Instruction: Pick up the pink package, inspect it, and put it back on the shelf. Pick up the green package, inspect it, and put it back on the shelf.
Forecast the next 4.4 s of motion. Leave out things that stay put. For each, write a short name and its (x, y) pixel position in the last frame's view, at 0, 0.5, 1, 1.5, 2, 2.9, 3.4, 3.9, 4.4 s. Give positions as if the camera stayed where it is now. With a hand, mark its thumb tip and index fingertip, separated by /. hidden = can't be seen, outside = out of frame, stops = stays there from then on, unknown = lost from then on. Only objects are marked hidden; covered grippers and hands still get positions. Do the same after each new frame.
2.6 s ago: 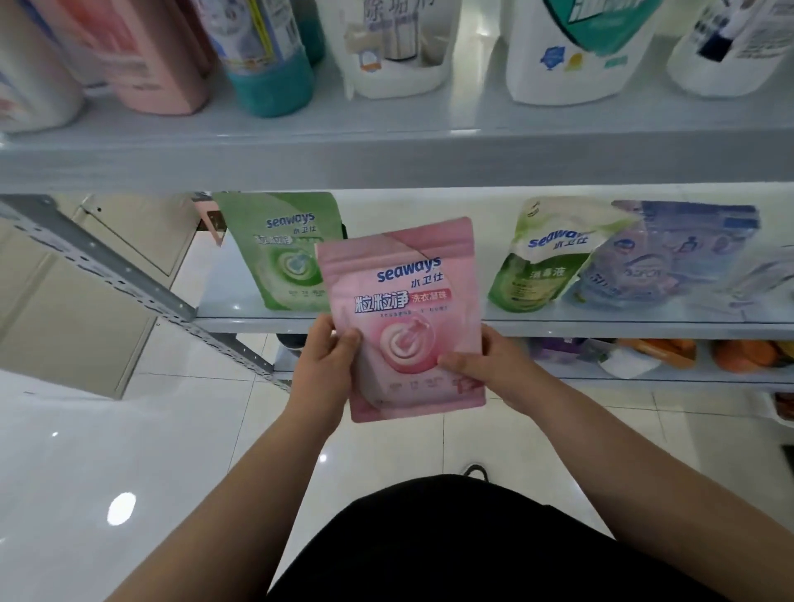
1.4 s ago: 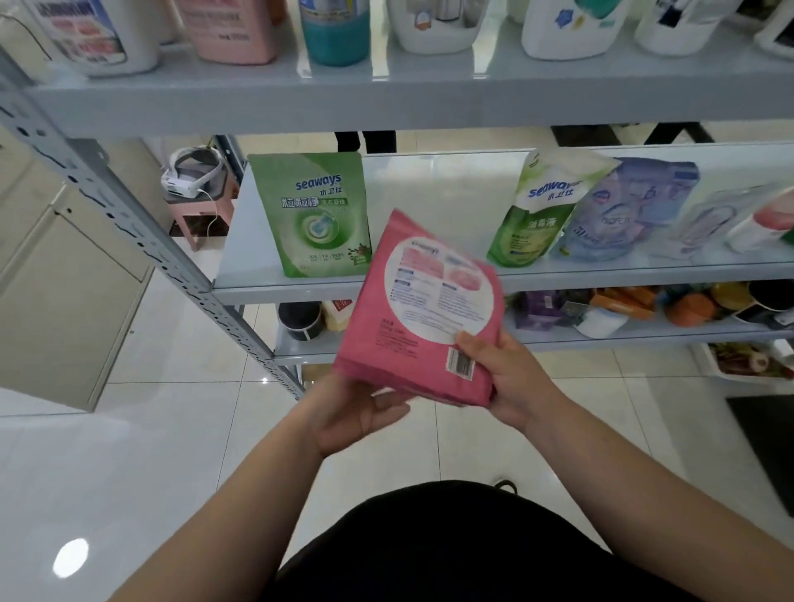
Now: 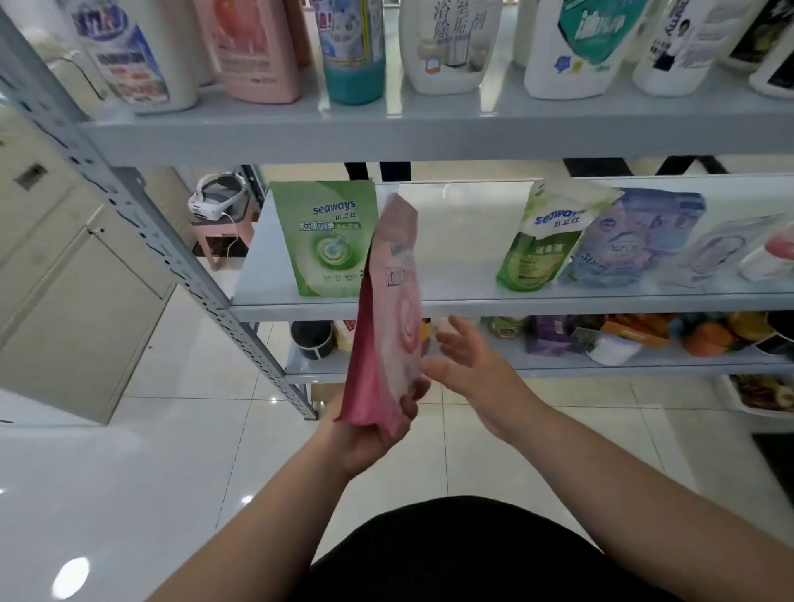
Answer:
pink Seaways pouch: (386, 317) (391, 338) (430, 284) (436, 238) (434, 242) stops
green and white Seaways pouch: (550, 233) (550, 233) (550, 233) (550, 233) (550, 233) (550, 233) (546, 234) (562, 267) (529, 314)
left hand: (393, 362)/(424, 370) (329, 377)/(361, 386) (399, 347)/(389, 338) (415, 283)/(401, 271) (415, 299)/(396, 264) (481, 356)/(479, 338) (541, 257)/(520, 239) (542, 282)/(539, 267) (476, 319)/(497, 338)
right hand: (417, 365)/(426, 320) (422, 368)/(432, 351) (461, 310)/(470, 310) (476, 255)/(470, 252) (457, 263)/(462, 243) (530, 373)/(525, 367) (596, 331)/(585, 328) (576, 296)/(567, 281) (522, 315)/(519, 305)

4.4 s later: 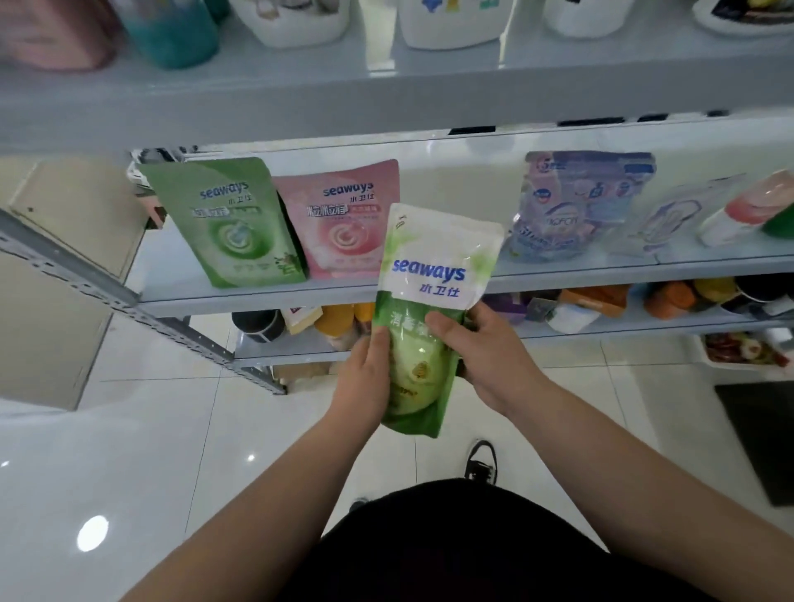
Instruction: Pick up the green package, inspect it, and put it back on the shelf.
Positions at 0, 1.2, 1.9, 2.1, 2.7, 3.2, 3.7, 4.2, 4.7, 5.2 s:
green and white Seaways pouch: (428, 317) (612, 364) (599, 355) (560, 329) (466, 298) (461, 258) (459, 209) (455, 203) (449, 206) (449, 206)
left hand: (376, 320)/(400, 340) (579, 393)/(546, 394) (525, 372)/(580, 401) (536, 375)/(515, 364) (446, 349)/(441, 336) (442, 310)/(421, 291) (405, 318)/(390, 269) (401, 315)/(390, 266) (418, 330)/(411, 303) (519, 278)/(498, 239)
right hand: (421, 317)/(425, 302) (612, 348)/(587, 327) (602, 351)/(584, 329) (559, 322)/(552, 307) (486, 280)/(479, 279) (481, 250)/(478, 252) (474, 204)/(464, 214) (472, 200)/(466, 201) (479, 286)/(478, 274) (555, 304)/(551, 303)

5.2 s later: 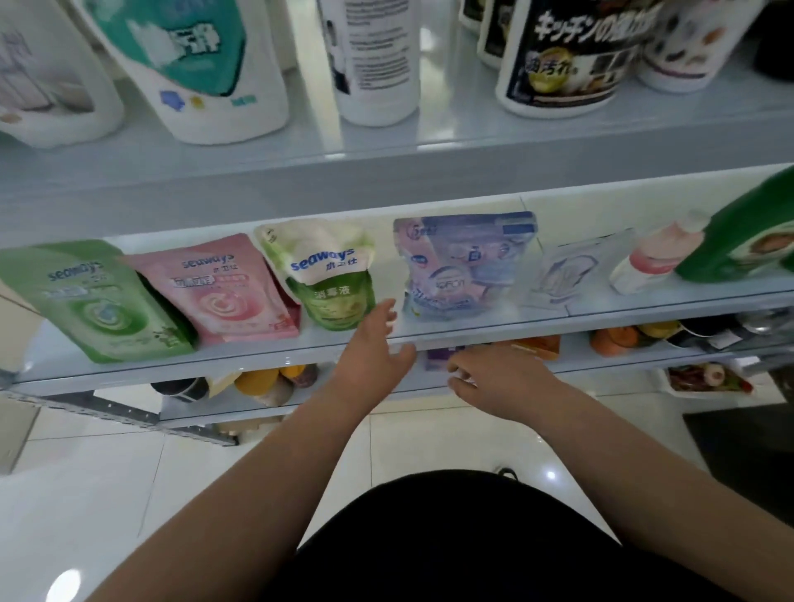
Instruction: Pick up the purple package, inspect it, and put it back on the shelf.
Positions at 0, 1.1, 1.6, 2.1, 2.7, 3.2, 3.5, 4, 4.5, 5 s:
purple Bofon pouch: (460, 264) (494, 340) (449, 441) (568, 500) (672, 495) (610, 453) (525, 434) (473, 418) (475, 353) (458, 265)
left hand: (411, 345)/(390, 302) (463, 363)/(433, 347) (418, 462)/(443, 481) (467, 501)/(508, 498) (603, 501)/(624, 506) (543, 467)/(567, 471) (500, 450)/(572, 469) (442, 451)/(432, 410) (455, 395)/(438, 371) (417, 372)/(401, 324)
right hand: (448, 373)/(449, 368) (510, 370)/(496, 339) (504, 468)/(482, 447) (588, 507)/(587, 459) (705, 495)/(646, 460) (705, 498)/(652, 458) (595, 454)/(555, 437) (507, 437)/(516, 384) (502, 373)/(504, 346) (472, 286)/(484, 274)

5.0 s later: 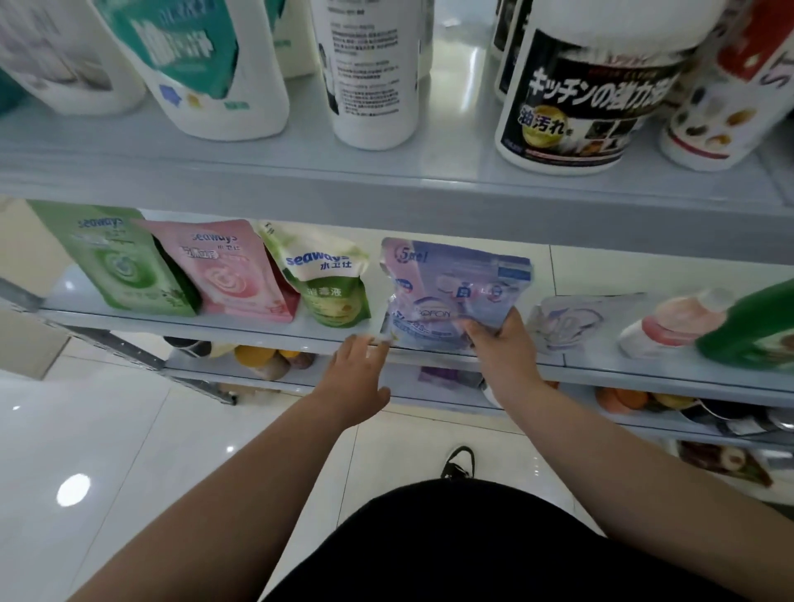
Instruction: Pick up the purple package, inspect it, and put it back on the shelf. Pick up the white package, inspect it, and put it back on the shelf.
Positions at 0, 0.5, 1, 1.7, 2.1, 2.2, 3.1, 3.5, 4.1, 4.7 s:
purple Bofon pouch: (449, 293) (439, 281) stops
small white pouch: (577, 323) (577, 323) (577, 323) (577, 323) (582, 324) (581, 326) (556, 422) (567, 476) (686, 470) (758, 502)
left hand: (389, 387)/(387, 336) (391, 387)/(391, 338) (398, 427)/(400, 388) (525, 388)/(505, 343) (539, 324)/(540, 332) (545, 328)/(537, 338) (518, 438)/(541, 458) (563, 512)/(595, 534) (648, 485)/(643, 470) (754, 511)/(777, 527)
right hand: (460, 316)/(475, 307) (450, 300)/(468, 291) (454, 419)/(455, 407) (611, 447)/(600, 427) (668, 426)/(653, 416) (668, 421)/(651, 413) (622, 439)/(582, 440) (605, 500)/(601, 487) (713, 487)/(708, 464) (768, 506)/(738, 478)

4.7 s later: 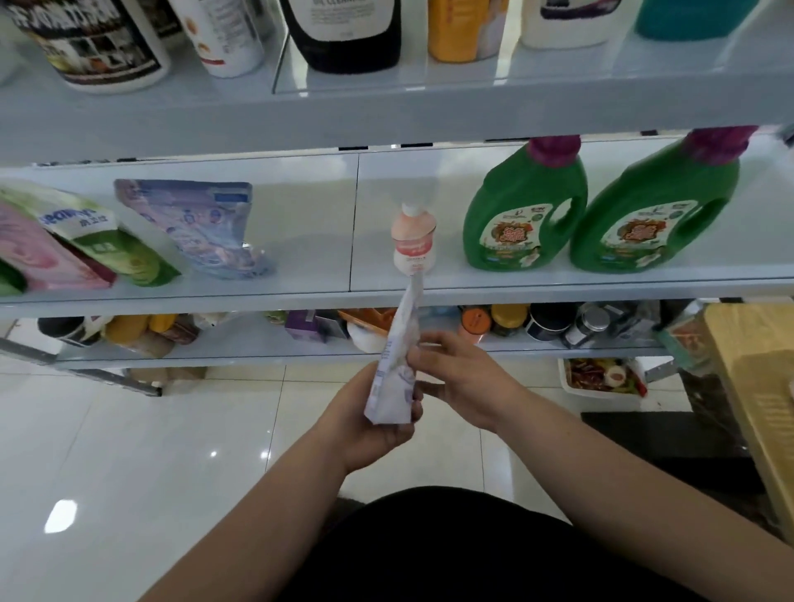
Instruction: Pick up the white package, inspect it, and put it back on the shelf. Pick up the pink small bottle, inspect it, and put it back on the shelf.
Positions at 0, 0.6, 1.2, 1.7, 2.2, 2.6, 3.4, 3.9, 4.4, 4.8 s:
small white pouch: (397, 354) (300, 316) (318, 266) (316, 245) (306, 240) stops
small pink and white bottle: (413, 238) (413, 238) (413, 238) (413, 238) (413, 238) (413, 238) (416, 247) (437, 292) (350, 331) (346, 349)
left hand: (400, 363)/(421, 373) (271, 335)/(287, 324) (267, 328)/(269, 299) (280, 325)/(291, 285) (277, 339)/(288, 309) (325, 355)/(335, 324) (432, 257)/(400, 241) (451, 303)/(416, 290) (380, 375)/(327, 315) (322, 389)/(343, 350)
right hand: (403, 356)/(404, 343) (322, 315)/(331, 304) (350, 276)/(342, 264) (346, 240)/(342, 237) (341, 278)/(347, 269) (394, 363)/(398, 353) (492, 301)/(488, 298) (432, 271)/(422, 277) (336, 362)/(355, 307) (374, 332)/(359, 303)

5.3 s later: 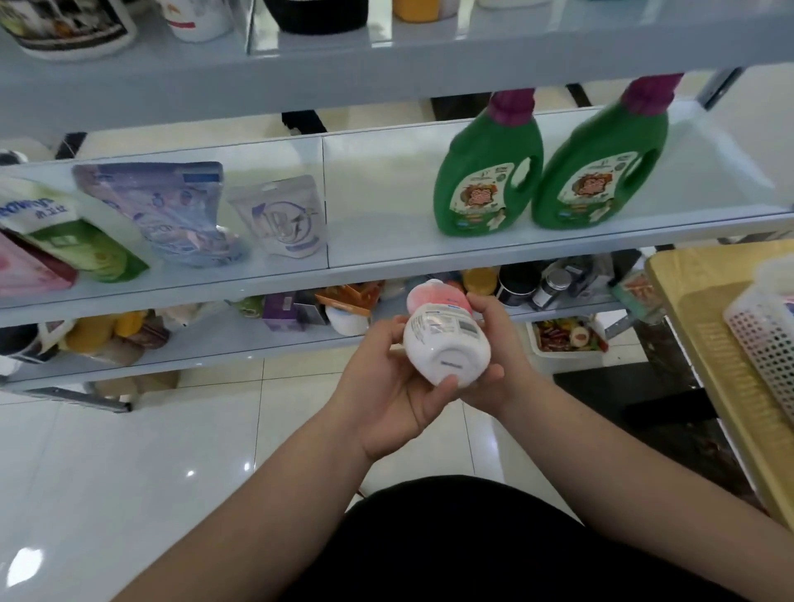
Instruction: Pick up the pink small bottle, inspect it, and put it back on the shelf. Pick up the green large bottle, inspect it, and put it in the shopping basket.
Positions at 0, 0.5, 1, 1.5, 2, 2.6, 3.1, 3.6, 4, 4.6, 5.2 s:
small pink and white bottle: (444, 333) (519, 324) (543, 376) (473, 367) (362, 368) (349, 290) (385, 207) (372, 207) stops
large green bottle with purple cap: (488, 168) (488, 168) (488, 168) (488, 168) (488, 168) (488, 168) (488, 168) (488, 168) (488, 168) (488, 168) (498, 200)
left hand: (430, 330)/(486, 333) (544, 352)/(497, 318) (543, 390)/(551, 375) (508, 402)/(458, 362) (373, 392)/(373, 341) (352, 319)/(342, 273) (357, 285)/(356, 253) (346, 301)/(355, 266) (371, 315)/(370, 295) (476, 222)/(422, 168) (499, 235)/(455, 209)
right hand: (458, 295)/(425, 312) (540, 269)/(525, 261) (559, 304)/(540, 309) (486, 296)/(500, 313) (371, 272)/(391, 293) (335, 279)/(352, 244) (373, 201)/(385, 169) (357, 210)/(369, 178) (411, 294)/(411, 280) (521, 297)/(509, 276) (564, 263)/(554, 245)

